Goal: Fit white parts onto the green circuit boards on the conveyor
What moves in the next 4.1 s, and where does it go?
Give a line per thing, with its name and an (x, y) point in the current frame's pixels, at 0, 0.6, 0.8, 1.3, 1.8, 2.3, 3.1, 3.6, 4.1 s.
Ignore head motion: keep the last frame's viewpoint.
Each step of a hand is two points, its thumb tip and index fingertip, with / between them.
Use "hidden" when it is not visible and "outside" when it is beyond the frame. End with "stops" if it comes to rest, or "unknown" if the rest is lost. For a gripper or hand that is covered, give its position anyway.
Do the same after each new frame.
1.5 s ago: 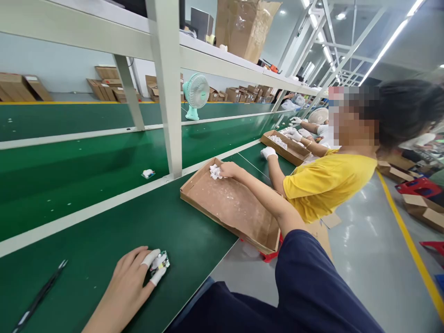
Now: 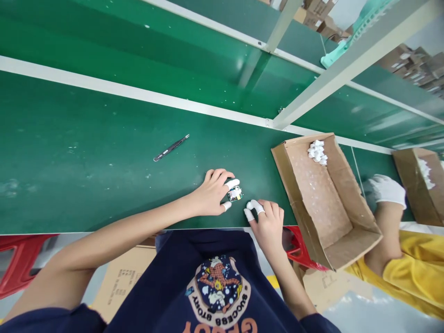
small white plastic part: (250, 205) (234, 195) stops
left hand: (227, 201)/(233, 189) (231, 200)/(233, 193) (231, 199)/(231, 192) (227, 198)/(226, 202) (231, 200)/(232, 190) stops
right hand: (250, 209)/(251, 204) (240, 197)/(238, 193) (236, 196)/(237, 194) (244, 194)/(241, 191) (235, 195)/(238, 195) (229, 194)/(236, 193) (237, 202)/(237, 193) (235, 200)/(236, 191) (233, 199)/(233, 190)

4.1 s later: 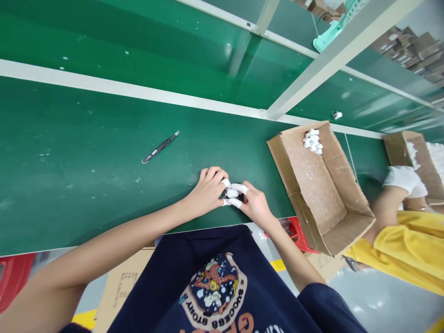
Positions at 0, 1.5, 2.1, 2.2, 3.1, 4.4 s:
green circuit board with white fittings: (230, 194) (224, 187) (228, 190) stops
left hand: (230, 199)/(227, 188) (223, 192)/(223, 177) (219, 188)/(220, 185) (219, 189)/(220, 186) (221, 187)/(222, 185) (225, 195)/(228, 182)
right hand: (230, 197)/(230, 187) (233, 192)/(228, 189) (230, 190)/(229, 184) (228, 190)/(230, 186) (224, 188)/(229, 185) (247, 188)/(240, 180)

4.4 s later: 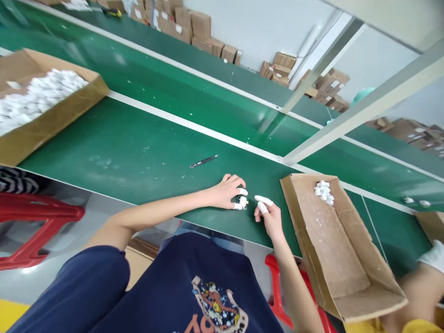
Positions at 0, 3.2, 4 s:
green circuit board with white fittings: (243, 202) (242, 204) (247, 127)
small white plastic part: (243, 200) (243, 201) (249, 127)
left hand: (240, 204)/(245, 195) (230, 201)/(239, 197) (251, 129)/(249, 125)

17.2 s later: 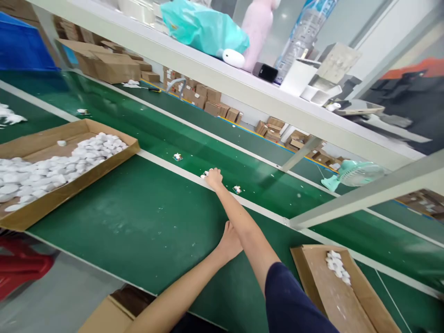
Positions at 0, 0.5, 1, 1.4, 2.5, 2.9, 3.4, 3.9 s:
black tweezers: hidden (244, 235) (264, 239) stops
green circuit board with white fittings: (206, 175) (264, 231) (269, 264) (270, 266) (266, 272) (266, 272) (265, 272) (267, 276)
small white plastic part: hidden hidden hidden hidden (280, 279) (269, 273) stops
right hand: (204, 176)/(210, 173) (259, 236)/(260, 231) (338, 255)/(337, 251) (340, 262)/(341, 257) (283, 280)/(278, 274) (273, 279)/(268, 270) (267, 276)/(271, 276) (268, 271)/(271, 272)

